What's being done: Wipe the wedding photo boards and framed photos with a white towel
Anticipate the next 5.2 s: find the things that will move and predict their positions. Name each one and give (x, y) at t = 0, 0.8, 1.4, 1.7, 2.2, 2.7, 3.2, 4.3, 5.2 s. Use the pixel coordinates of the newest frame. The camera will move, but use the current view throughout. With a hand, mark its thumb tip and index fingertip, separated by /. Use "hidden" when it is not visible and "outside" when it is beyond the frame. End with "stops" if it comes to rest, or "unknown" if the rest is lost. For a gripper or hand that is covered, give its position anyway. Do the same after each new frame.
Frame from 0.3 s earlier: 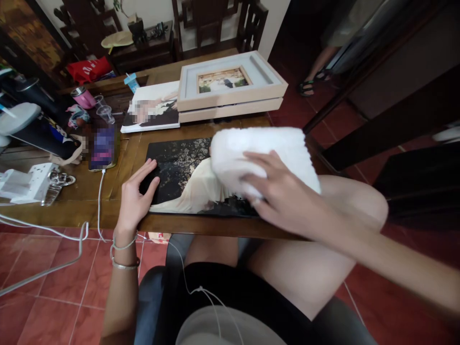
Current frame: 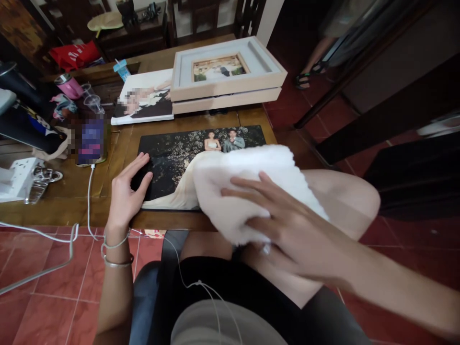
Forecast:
white towel: (252, 190) (247, 158) (258, 191) (249, 130) (244, 182) (245, 130) (236, 154) (242, 119) (246, 144)
right hand: (254, 230)/(237, 231) (247, 192)/(229, 191) (270, 233)/(256, 241) (242, 158)/(231, 159) (251, 217)/(234, 222) (232, 152)/(219, 149) (242, 187)/(222, 187) (233, 142)/(223, 142) (233, 177)/(218, 173)

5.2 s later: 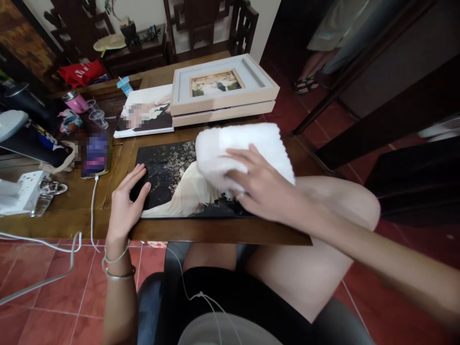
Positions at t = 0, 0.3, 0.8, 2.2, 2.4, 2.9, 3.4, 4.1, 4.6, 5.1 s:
white towel: (243, 156) (241, 203) (245, 153) (199, 138) (201, 199) (188, 139) (200, 208) (184, 222) (169, 143) (241, 135)
left hand: (150, 183)/(149, 169) (151, 183)/(150, 169) (150, 182)/(149, 169) (150, 183)/(149, 169) (150, 183)/(150, 170) (150, 183)/(150, 169) (149, 183)/(150, 169) (98, 185)/(127, 157) (150, 184)/(149, 169) (151, 184)/(149, 168)
right hand: (232, 188)/(218, 184) (241, 243)/(227, 243) (243, 186)/(229, 187) (183, 160)/(175, 154) (186, 232)/(179, 229) (177, 164)/(165, 155) (191, 246)/(171, 234) (186, 264)/(166, 260) (156, 161)/(147, 161) (234, 153)/(230, 159)

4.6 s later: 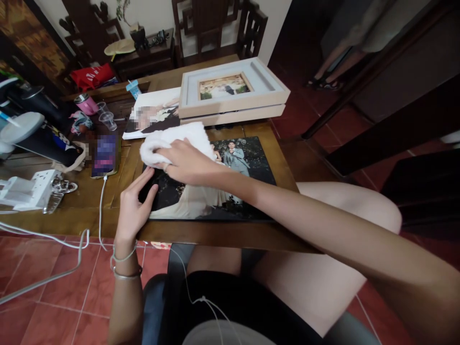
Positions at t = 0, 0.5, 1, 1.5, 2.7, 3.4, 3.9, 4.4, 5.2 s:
white towel: (178, 145) (251, 138) (245, 178) (266, 184) (231, 169) (239, 177) (190, 196) (308, 93) (286, 161)
large wedding photo board with white back and stand: (212, 179) (212, 179) (212, 179) (212, 179) (212, 179) (212, 179) (198, 191) (215, 106) (238, 175)
left hand: (158, 184)/(157, 170) (159, 185)/(157, 169) (159, 185)/(158, 169) (158, 184)/(157, 169) (158, 185)/(159, 171) (138, 180)/(136, 161) (38, 197)/(75, 159) (132, 189)/(146, 173) (160, 180)/(159, 177)
right hand: (164, 162)/(155, 162) (244, 156)/(240, 161) (257, 207)/(239, 212) (268, 225)/(256, 229) (234, 191)/(217, 192) (239, 217)/(217, 215) (166, 239)/(161, 227) (243, 166)/(239, 164) unknown

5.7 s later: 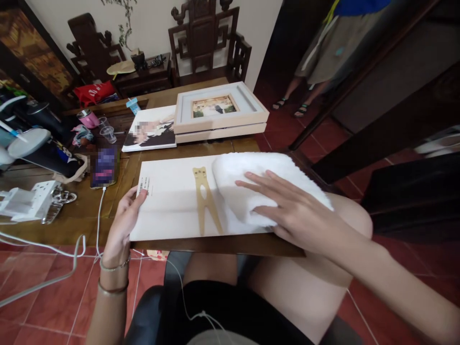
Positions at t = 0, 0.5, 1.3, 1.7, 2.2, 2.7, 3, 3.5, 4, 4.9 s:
white towel: (264, 189) (248, 185) (253, 199) (236, 157) (256, 197) (242, 173) (259, 222) (239, 161) (247, 184) (237, 162)
large wedding photo board with white back and stand: (214, 196) (199, 190) stops
left hand: (151, 190)/(149, 186) (158, 203)/(142, 184) (158, 200)/(157, 184) (158, 200)/(157, 181) (154, 197)/(158, 181) stops
right hand: (274, 212)/(252, 217) (249, 213)/(227, 214) (262, 230)/(234, 233) (236, 179)/(213, 177) (267, 228)/(238, 232) (248, 197)/(226, 198) (285, 255)/(258, 262) (238, 188)/(217, 185) (260, 212)/(233, 214) (235, 187)/(215, 182)

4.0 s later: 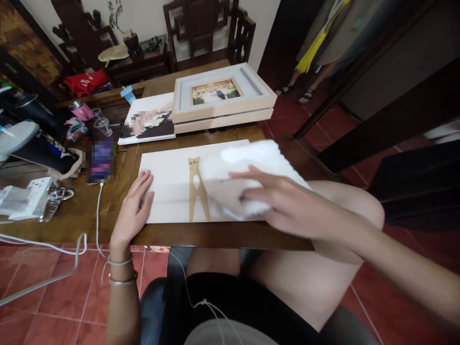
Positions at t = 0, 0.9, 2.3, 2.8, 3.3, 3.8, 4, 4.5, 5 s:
white towel: (252, 175) (240, 152) (266, 221) (217, 177) (204, 154) (206, 224) (195, 168) (192, 223) (170, 177)
right hand: (266, 205)/(237, 208) (238, 179)/(217, 174) (291, 262)/(264, 269) (212, 209)/(194, 205) (201, 179)/(181, 176) (182, 266)/(183, 259) (181, 192)/(170, 191) (167, 260)/(171, 252) (156, 204)/(152, 202)

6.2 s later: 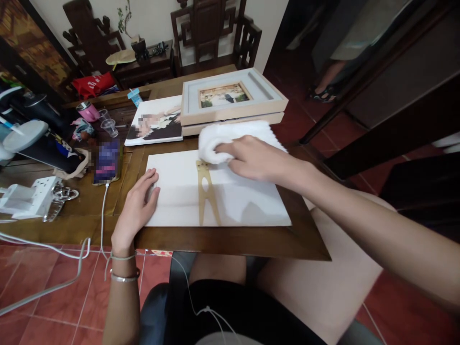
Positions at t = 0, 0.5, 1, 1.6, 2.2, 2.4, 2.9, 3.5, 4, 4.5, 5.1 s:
white towel: (237, 142) (269, 189) (253, 161) (250, 150) (270, 194) (245, 143) (281, 222) (254, 159) (262, 177) (271, 200) (247, 136)
right hand: (233, 161)/(215, 160) (289, 224)/(267, 234) (250, 191)/(231, 190) (246, 175)/(227, 175) (287, 228)/(259, 234) (242, 163)/(228, 168) (298, 266)/(274, 273) (243, 189)/(224, 184) (264, 204)/(239, 207) (274, 242)/(246, 236) (237, 151)/(228, 153)

